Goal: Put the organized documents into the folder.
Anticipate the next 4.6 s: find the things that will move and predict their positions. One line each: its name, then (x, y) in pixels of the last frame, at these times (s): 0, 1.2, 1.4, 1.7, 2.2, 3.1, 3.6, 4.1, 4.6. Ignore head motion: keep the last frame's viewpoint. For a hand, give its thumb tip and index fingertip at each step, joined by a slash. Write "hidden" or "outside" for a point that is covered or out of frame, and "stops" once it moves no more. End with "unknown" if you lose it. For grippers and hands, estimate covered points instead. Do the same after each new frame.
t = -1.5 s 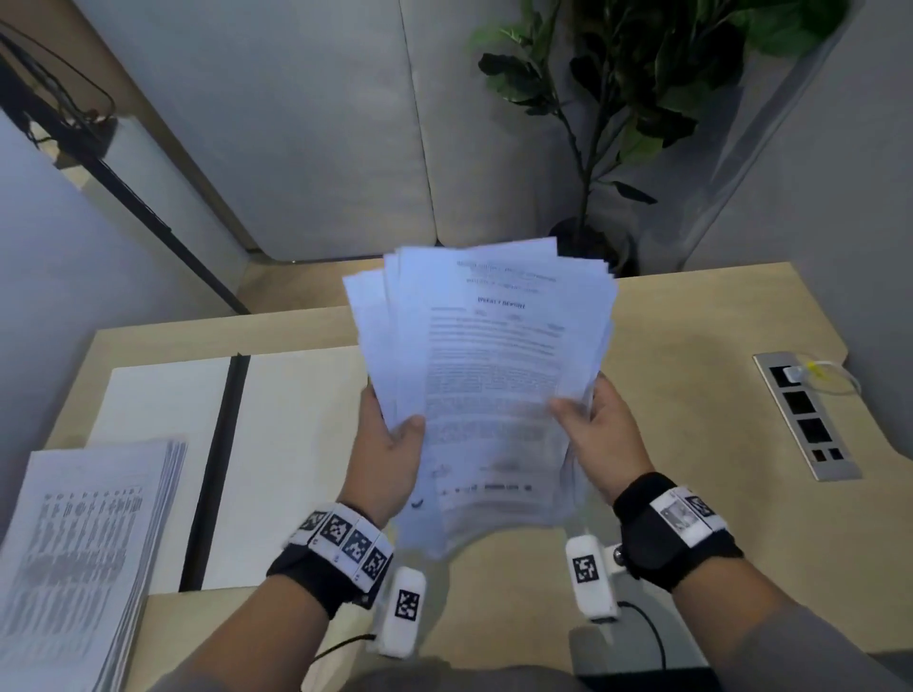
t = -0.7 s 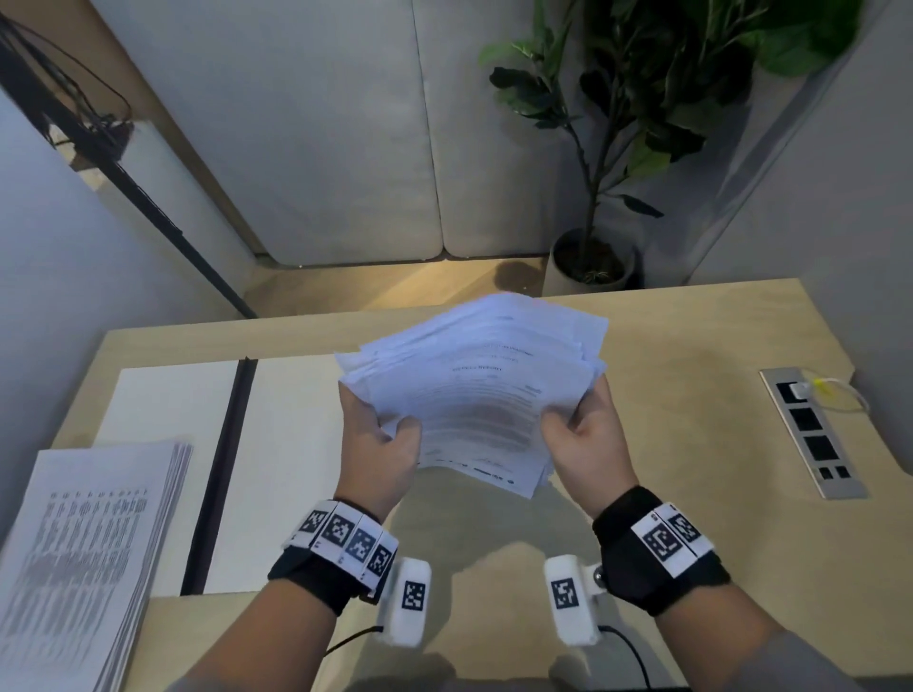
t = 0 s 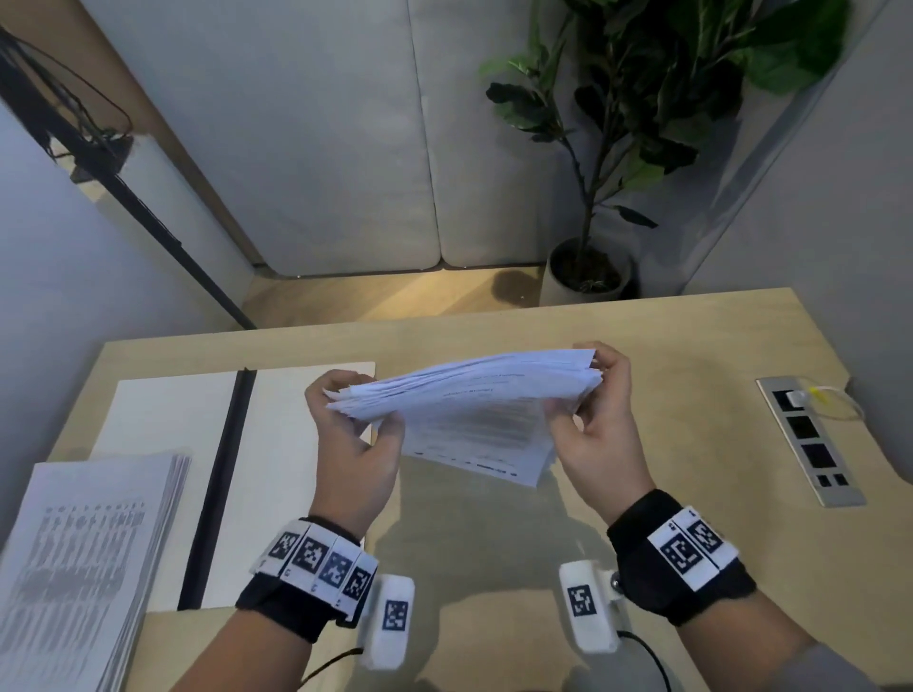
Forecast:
stack of printed text documents: (474, 411) (474, 412) (481, 415) (478, 391) (463, 410) (461, 406) (468, 407) (477, 402) (379, 453)
left hand: (392, 419)/(365, 383) (392, 404)/(362, 348) (410, 387)/(413, 365) (403, 382)/(407, 357) (388, 423)/(369, 388) (396, 413)/(385, 372) (403, 431)/(383, 391) (416, 436)/(407, 405) (316, 481)/(322, 456)
right hand: (551, 401)/(574, 354) (564, 382)/(552, 343) (568, 376)/(587, 330) (541, 398)/(540, 372) (541, 411)/(545, 376) (532, 420)/(533, 375) (530, 441)/(515, 399) (524, 437)/(516, 406) (439, 469)/(433, 443)

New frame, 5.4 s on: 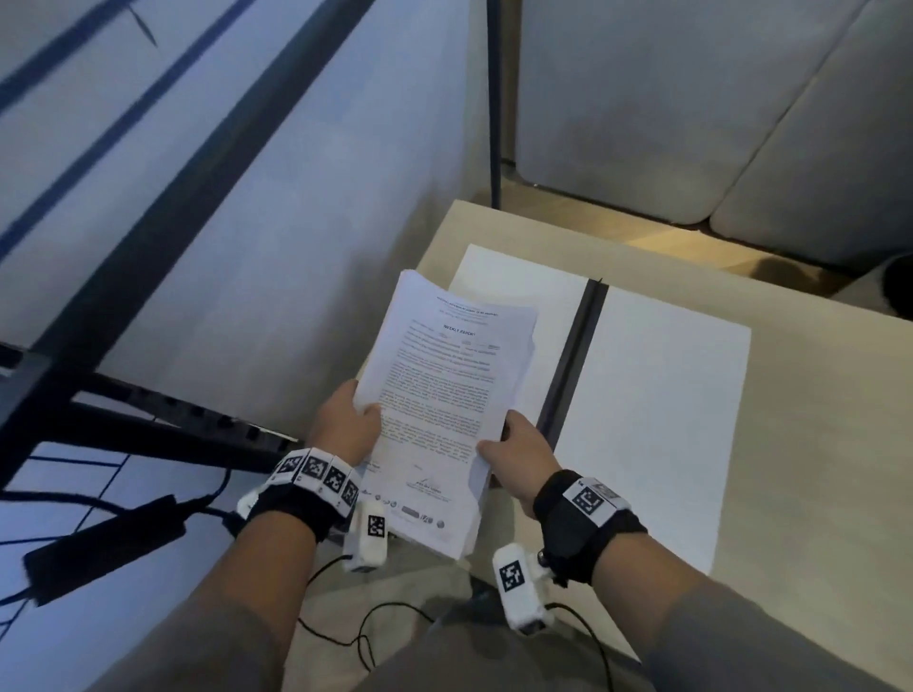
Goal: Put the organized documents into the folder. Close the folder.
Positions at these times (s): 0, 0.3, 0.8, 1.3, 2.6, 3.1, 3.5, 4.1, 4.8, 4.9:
stack of printed text documents: (442, 407) (440, 415) (435, 419) (441, 416) (454, 365) (496, 409) (643, 385) (693, 442) (717, 465) (726, 472)
white folder with black spine: (578, 385) (578, 385) (578, 385) (578, 385) (578, 385) (578, 385) (578, 385) (589, 423) (665, 439) (712, 413)
left hand: (375, 407)/(372, 394) (382, 410)/(382, 402) (374, 414)/(372, 398) (384, 409)/(377, 407) (381, 347)/(387, 331) (444, 391)/(436, 380) (544, 350)/(538, 363) (477, 398)/(447, 383) (702, 409)/(725, 377) (755, 440)/(779, 405)
right hand: (479, 444)/(475, 427) (480, 445)/(477, 434) (471, 457)/(484, 440) (458, 440)/(484, 445) (489, 399)/(483, 384) (547, 406)/(550, 386) (696, 394)/(691, 364) (746, 451)/(743, 424) (765, 483)/(770, 467) (757, 486)/(770, 466)

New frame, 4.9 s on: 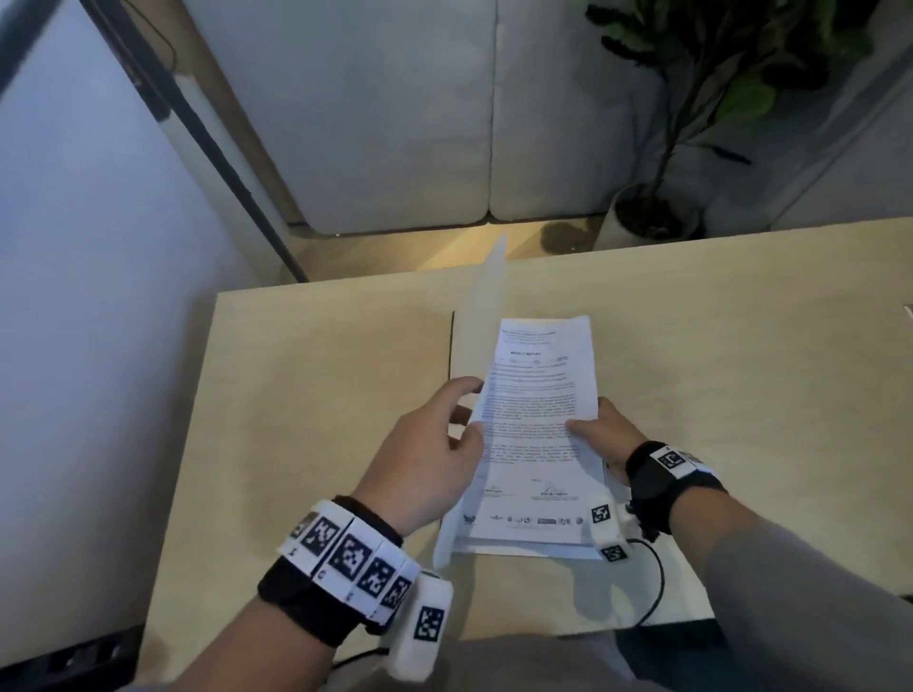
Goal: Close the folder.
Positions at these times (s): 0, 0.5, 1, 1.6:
white folder with black spine: (474, 399) (596, 416) (580, 417) (628, 414)
left hand: (482, 416)/(489, 379) (524, 417)/(502, 390) (490, 442)/(474, 437) (522, 439)/(513, 427)
right hand: (558, 429)/(570, 405) (616, 372)/(593, 409) (588, 408)/(607, 393) (629, 397)/(639, 385)

